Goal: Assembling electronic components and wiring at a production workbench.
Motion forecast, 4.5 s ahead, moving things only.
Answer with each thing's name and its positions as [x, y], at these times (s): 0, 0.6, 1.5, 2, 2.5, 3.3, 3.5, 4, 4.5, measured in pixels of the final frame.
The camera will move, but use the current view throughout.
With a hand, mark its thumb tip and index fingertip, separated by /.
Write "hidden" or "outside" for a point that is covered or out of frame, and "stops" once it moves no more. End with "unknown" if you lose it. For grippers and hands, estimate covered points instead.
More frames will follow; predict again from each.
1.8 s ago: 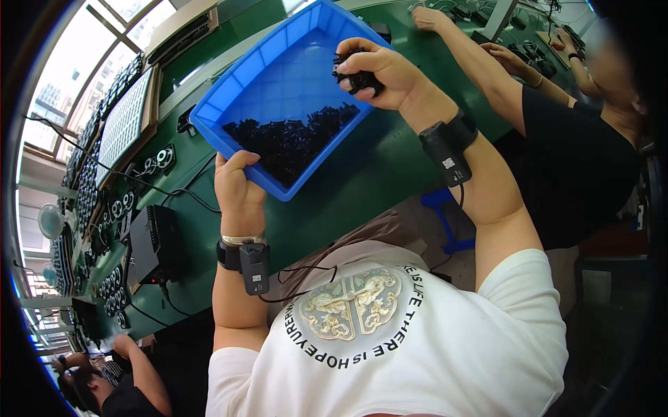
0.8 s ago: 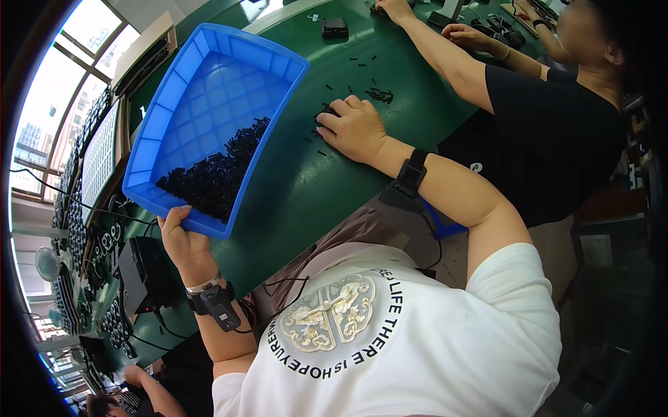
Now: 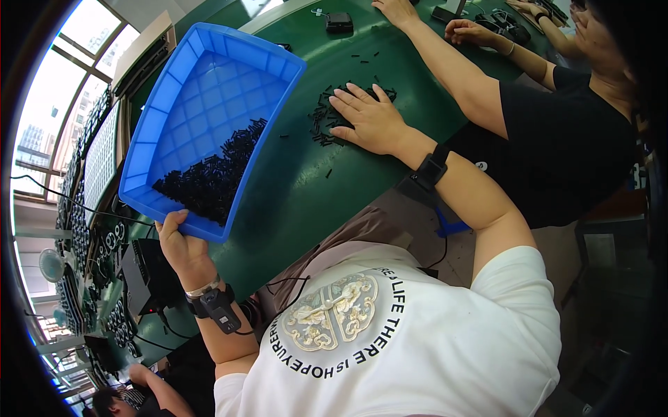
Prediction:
blue plastic bin: [212, 130] [210, 129] [210, 129] [215, 128] [214, 141] [206, 148] [207, 141] [187, 159] [183, 158]
bunch of black screws: [337, 115] [343, 111] [348, 104] stops
handful of black screws: hidden hidden hidden hidden hidden hidden [209, 180] [231, 124] [341, 91]
left hand: [183, 213]/[166, 202] [180, 213]/[167, 204] [181, 215]/[166, 204] [184, 217]/[167, 204] [193, 222]/[173, 206] [195, 216]/[173, 200] [196, 208]/[173, 191] [209, 197]/[186, 185] [177, 218]/[156, 209]
right hand: [335, 131]/[335, 97] [360, 105]/[374, 69] [368, 109]/[383, 71] [374, 120]/[385, 80] [278, 174]/[269, 158] [232, 224]/[214, 193] [216, 203]/[208, 183] [209, 107]/[211, 115] [319, 86]/[320, 84]

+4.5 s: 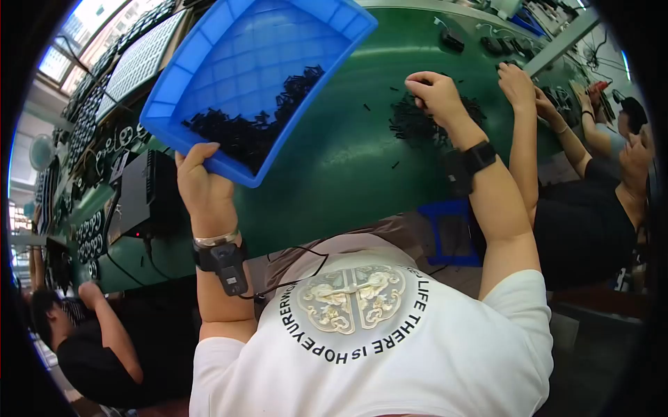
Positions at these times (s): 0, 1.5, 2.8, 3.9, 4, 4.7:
blue plastic bin: [256, 83] outside outside [271, 5] [271, 5] hidden
bunch of black screws: [423, 122] [442, 127] [424, 122] stops
speaker driver on black front panel: hidden [306, 57] [306, 57] [309, 55] [310, 55] [272, 44]
black speaker housing with white wire: hidden [262, 50] [262, 50] [262, 50] [262, 50] [284, 82]
left hand: [215, 143]/[194, 126] [187, 75]/[184, 48] [248, 16]/[245, 6] [313, 69]/[313, 42] [313, 69]/[313, 42] [280, 12]/[294, 1]
right hand: [404, 81]/[403, 80] [386, 159]/[395, 115] [432, 169]/[442, 142] [437, 160]/[444, 137] [436, 160]/[444, 138] [446, 151]/[449, 135]

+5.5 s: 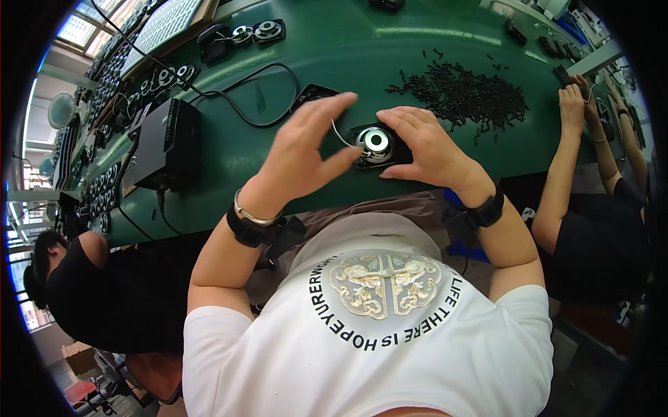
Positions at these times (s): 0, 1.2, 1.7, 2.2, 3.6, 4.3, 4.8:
speaker driver on black front panel: [376, 144] [327, 144] [327, 144] [327, 144] [326, 157] [335, 153] hidden
black speaker housing with white wire: [313, 98] [334, 97] [333, 100] [353, 129] [351, 137] [361, 138] [351, 156]
left hand: [350, 147]/[337, 94] [308, 108]/[292, 104] [304, 87]/[301, 64] [343, 110]/[340, 103] [336, 162]/[329, 89] [336, 170]/[339, 121] [341, 175]/[341, 135]
right hand: [387, 170]/[381, 116] [345, 122]/[355, 68] [346, 131]/[329, 69] [359, 153]/[346, 102] [370, 163]/[341, 115] [383, 163]/[350, 118] [365, 179]/[352, 126]

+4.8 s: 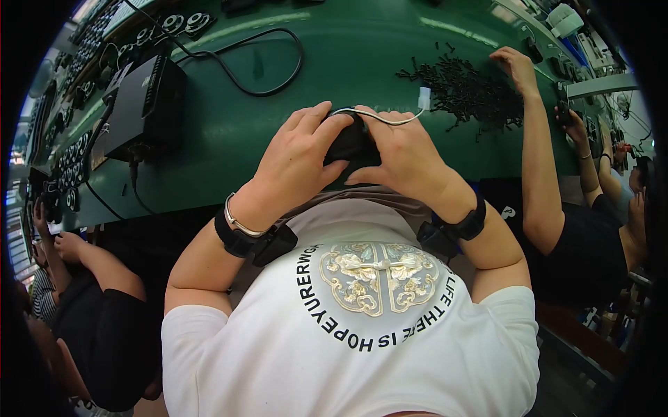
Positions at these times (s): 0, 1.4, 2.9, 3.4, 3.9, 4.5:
black speaker housing with white wire: [352, 142] [335, 146] [342, 143] [346, 142] [337, 143] [342, 140]
left hand: [340, 160]/[347, 118] [330, 166]/[343, 131] [333, 169]/[353, 130] [336, 170]/[356, 130] [330, 169]/[350, 131] [336, 166]/[357, 127]
right hand: [363, 168]/[358, 110] [326, 118]/[324, 108] [407, 110]/[410, 105] [364, 118]/[364, 110] [435, 110]/[436, 105] [374, 151]/[375, 146]

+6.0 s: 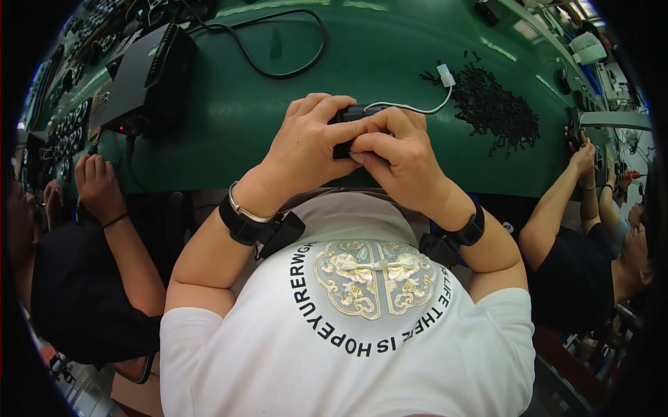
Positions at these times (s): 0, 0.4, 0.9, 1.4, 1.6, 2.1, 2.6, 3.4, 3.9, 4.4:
black speaker housing with white wire: [350, 130] [368, 132] [353, 133] [361, 133] [358, 134] [362, 135] [356, 138] outside outside outside
left hand: [348, 157]/[370, 127] [355, 157]/[381, 125] [339, 157]/[370, 119] [347, 158]/[376, 122] [349, 161]/[376, 126] [356, 162]/[379, 130] [345, 162]/[372, 125] [433, 9]/outside outside outside
right hand: [359, 155]/[360, 148] [374, 154]/[376, 145] [491, 160]/[497, 150] [443, 157]/[447, 148] [374, 107]/[373, 102] [353, 111]/[353, 103] [483, 130]/[484, 125] [480, 171]/[484, 172] [472, 195]/[478, 197] [474, 191]/[480, 193]

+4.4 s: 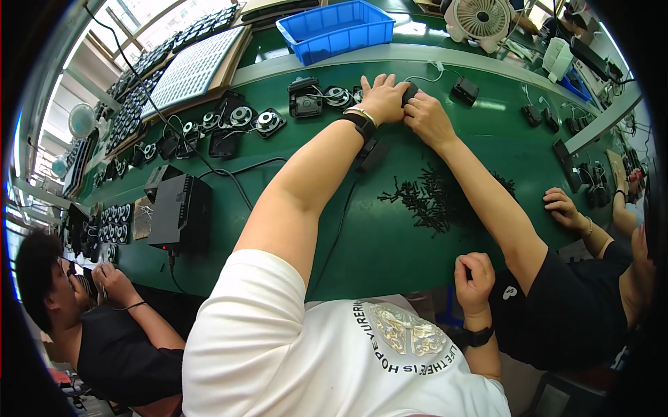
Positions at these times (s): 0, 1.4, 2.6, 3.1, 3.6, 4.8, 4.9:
black speaker housing with white wire: [305, 100] [312, 78] [315, 199] [368, 250] [389, 229] [376, 255] [376, 256]
speaker driver on black front panel: [336, 97] [336, 97] [357, 244] [357, 250] [358, 259] [362, 273] [361, 274]
left hand: [401, 102]/[405, 84] [316, 81]/[307, 79] [306, 187]/[308, 173] [357, 237]/[365, 234] [365, 242]/[368, 223] [359, 276]/[373, 214] [359, 275]/[371, 210]
right hand: [459, 260]/[463, 259] [390, 230]/[387, 219] [359, 263]/[363, 221] [364, 263]/[366, 226] [379, 251]/[397, 199] [382, 277]/[381, 230] [382, 280]/[378, 232]

